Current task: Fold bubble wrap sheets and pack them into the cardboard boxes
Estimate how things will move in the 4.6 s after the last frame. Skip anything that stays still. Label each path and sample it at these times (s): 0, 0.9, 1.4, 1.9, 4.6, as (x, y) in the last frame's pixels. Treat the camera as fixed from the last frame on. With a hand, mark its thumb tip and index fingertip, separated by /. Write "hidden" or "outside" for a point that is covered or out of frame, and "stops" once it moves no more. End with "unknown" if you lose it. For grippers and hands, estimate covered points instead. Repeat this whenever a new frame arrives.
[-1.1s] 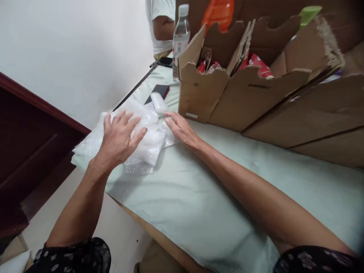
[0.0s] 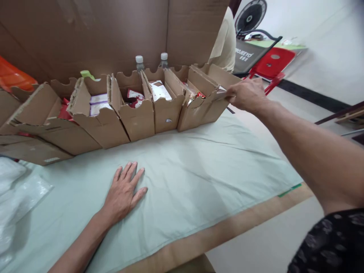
cardboard box with white carton: (219, 91) (150, 141) (164, 133) (170, 130) (162, 124)
loose bubble wrap sheet: (10, 201) (10, 201) (10, 201) (10, 201) (82, 195)
left hand: (143, 186)/(143, 169) (138, 182)/(135, 168) (131, 179)/(130, 166) (142, 169)/(136, 153) outside
right hand: (227, 98)/(231, 94) (125, 85)/(121, 96) unknown

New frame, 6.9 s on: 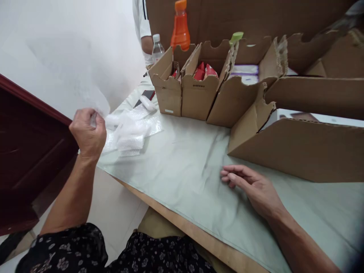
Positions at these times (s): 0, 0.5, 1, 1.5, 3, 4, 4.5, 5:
loose bubble wrap sheet: (74, 80) (120, 131) stops
folded bubble wrap sheet: (147, 102) (147, 102) (143, 78) (192, 170) (232, 198) (260, 207) (248, 217) (225, 202)
left hand: (102, 117)/(103, 117) (138, 104)/(137, 98) (140, 80)/(133, 78) (221, 234)/(228, 191) (198, 177)/(209, 169) (186, 195)/(193, 202) (216, 199)/(223, 196) (208, 199)/(209, 175)
right hand: (227, 172)/(222, 170) (229, 173)/(223, 171) (232, 173)/(224, 172) (241, 172)/(235, 168) (315, 239)/(302, 236) outside outside/(313, 244) (258, 201)/(266, 183)

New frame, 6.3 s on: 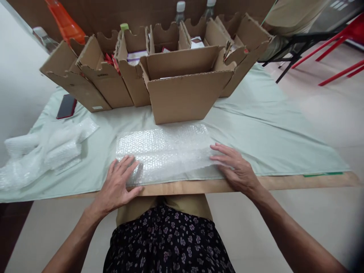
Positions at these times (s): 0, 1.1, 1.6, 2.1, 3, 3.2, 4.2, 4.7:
folded bubble wrap sheet: (166, 154) (172, 154) (164, 164) (144, 162) (134, 144) (137, 144) (144, 151) (147, 154)
left hand: (139, 183)/(139, 162) (127, 156)/(120, 154) (114, 148)/(112, 143) (133, 131)/(133, 119) (128, 163)/(126, 150) (129, 161)/(127, 150) (133, 164)/(132, 154) (135, 169)/(132, 156)
right hand: (217, 161)/(208, 160) (215, 145)/(218, 145) (203, 167)/(208, 145) (157, 194)/(149, 188) (145, 163)/(145, 150) (151, 169)/(141, 163) (155, 164)/(153, 150) (150, 167)/(147, 161)

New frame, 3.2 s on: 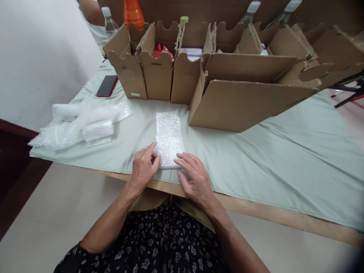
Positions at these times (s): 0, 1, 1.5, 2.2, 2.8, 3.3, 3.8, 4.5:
folded bubble wrap sheet: (169, 140) (177, 150) (179, 153) (180, 164) (191, 160) (242, 172) (302, 30) (212, 79)
left hand: (156, 155)/(157, 144) (162, 159)/(162, 149) (165, 166)/(164, 152) (177, 164)/(173, 156) (184, 165)/(188, 151) (207, 134)/(217, 104) (212, 104)/(229, 83) (208, 103)/(228, 80)
right hand: (180, 170)/(172, 161) (185, 166)/(187, 151) (181, 168)/(177, 160) (197, 169)/(195, 162) (192, 178)/(190, 158) (246, 160)/(241, 154) (296, 27)/(326, 15) (216, 70)/(215, 69)

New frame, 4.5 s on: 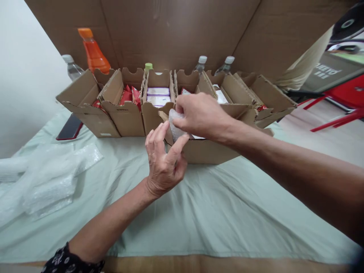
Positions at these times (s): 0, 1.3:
cardboard box with white carton: (209, 146) (208, 135)
left hand: (177, 152)/(190, 135) (183, 157)/(174, 132)
right hand: (179, 117)/(179, 115) (231, 152)/(231, 140)

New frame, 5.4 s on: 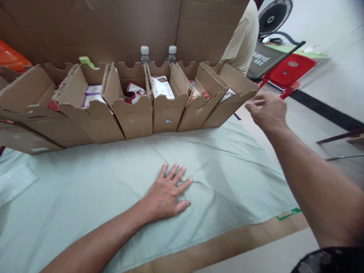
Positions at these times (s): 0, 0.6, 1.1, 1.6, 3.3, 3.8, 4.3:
cardboard box with red snack bag: (200, 97) (204, 109) (274, 204) (180, 170) (134, 123) stops
loose bubble wrap sheet: hidden outside outside outside outside (36, 159) (142, 159)
left hand: (190, 204)/(192, 180) (175, 171)/(171, 154) (184, 196)/(184, 161) (128, 195)/(126, 192) unknown
right hand: (250, 104)/(251, 100) (214, 122)/(213, 124) unknown

